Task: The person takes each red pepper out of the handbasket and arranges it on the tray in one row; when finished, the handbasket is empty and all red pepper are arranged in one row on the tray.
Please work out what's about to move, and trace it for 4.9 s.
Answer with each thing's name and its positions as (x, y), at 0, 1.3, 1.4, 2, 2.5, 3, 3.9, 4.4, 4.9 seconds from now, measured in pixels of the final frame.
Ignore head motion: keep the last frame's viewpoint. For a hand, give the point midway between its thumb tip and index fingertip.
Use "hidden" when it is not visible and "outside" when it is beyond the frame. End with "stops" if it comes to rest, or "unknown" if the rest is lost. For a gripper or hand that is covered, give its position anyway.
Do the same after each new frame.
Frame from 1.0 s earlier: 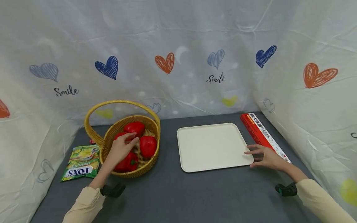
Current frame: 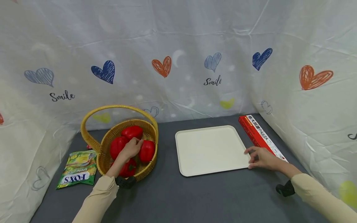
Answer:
red bell pepper: (147, 151) (143, 154) (143, 154) (141, 149) (147, 148) (193, 145) (217, 128) (224, 127) (228, 127)
left hand: (141, 141) (141, 150) (141, 150) (137, 144) (143, 143) (191, 142) (216, 125) (222, 123) (226, 123)

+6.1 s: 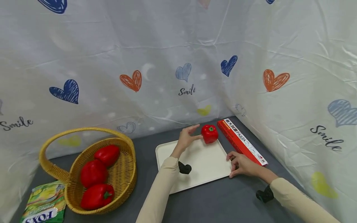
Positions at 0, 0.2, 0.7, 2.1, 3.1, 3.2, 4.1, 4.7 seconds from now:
red bell pepper: (98, 196) (98, 196) (98, 196) (96, 195) (113, 177) (114, 176) (112, 169) (115, 167)
left hand: (201, 131) (196, 132) (188, 145) (101, 190) (109, 177) (110, 177) (105, 166) (108, 163)

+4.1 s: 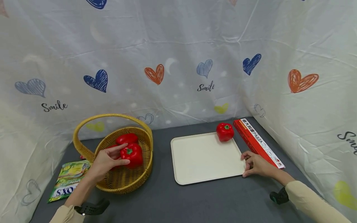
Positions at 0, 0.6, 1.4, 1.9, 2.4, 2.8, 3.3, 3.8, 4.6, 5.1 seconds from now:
red bell pepper: (132, 155) (135, 154) (178, 149) (188, 143) (196, 136) (204, 134) (209, 133) stops
left hand: (127, 152) (130, 150) (174, 145) (185, 140) (194, 132) (202, 130) (207, 129) stops

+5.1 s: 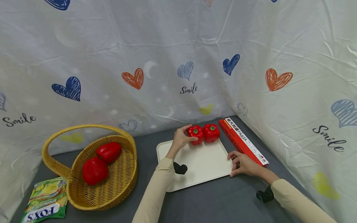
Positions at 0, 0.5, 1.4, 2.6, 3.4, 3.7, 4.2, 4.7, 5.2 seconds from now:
red bell pepper: (95, 171) (95, 171) (95, 171) (106, 175) (122, 168) (123, 168) (124, 168) (123, 170) (120, 176)
left hand: (193, 131) (190, 131) (123, 156) (96, 165) (108, 165) (117, 164) (118, 160) (119, 161) (119, 169)

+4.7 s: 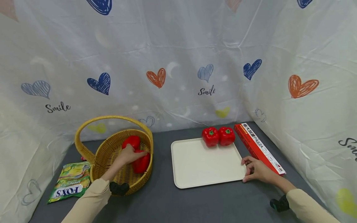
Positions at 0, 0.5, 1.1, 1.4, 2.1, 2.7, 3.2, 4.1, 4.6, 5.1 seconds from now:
red bell pepper: (141, 162) (138, 167) (137, 164) (138, 160) (144, 160) (186, 158) (194, 149) (195, 141) stops
left hand: (137, 153) (137, 161) (137, 159) (137, 156) (142, 154) (185, 153) (194, 145) (195, 137) stops

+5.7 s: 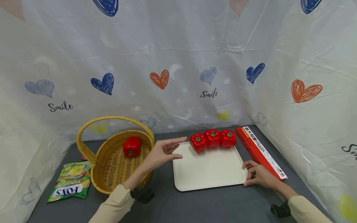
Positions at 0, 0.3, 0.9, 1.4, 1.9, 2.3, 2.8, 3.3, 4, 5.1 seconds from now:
left hand: (182, 148) (150, 156) (130, 146) (132, 147) (132, 148) (134, 148) (132, 141) (135, 143) (137, 140) (131, 144)

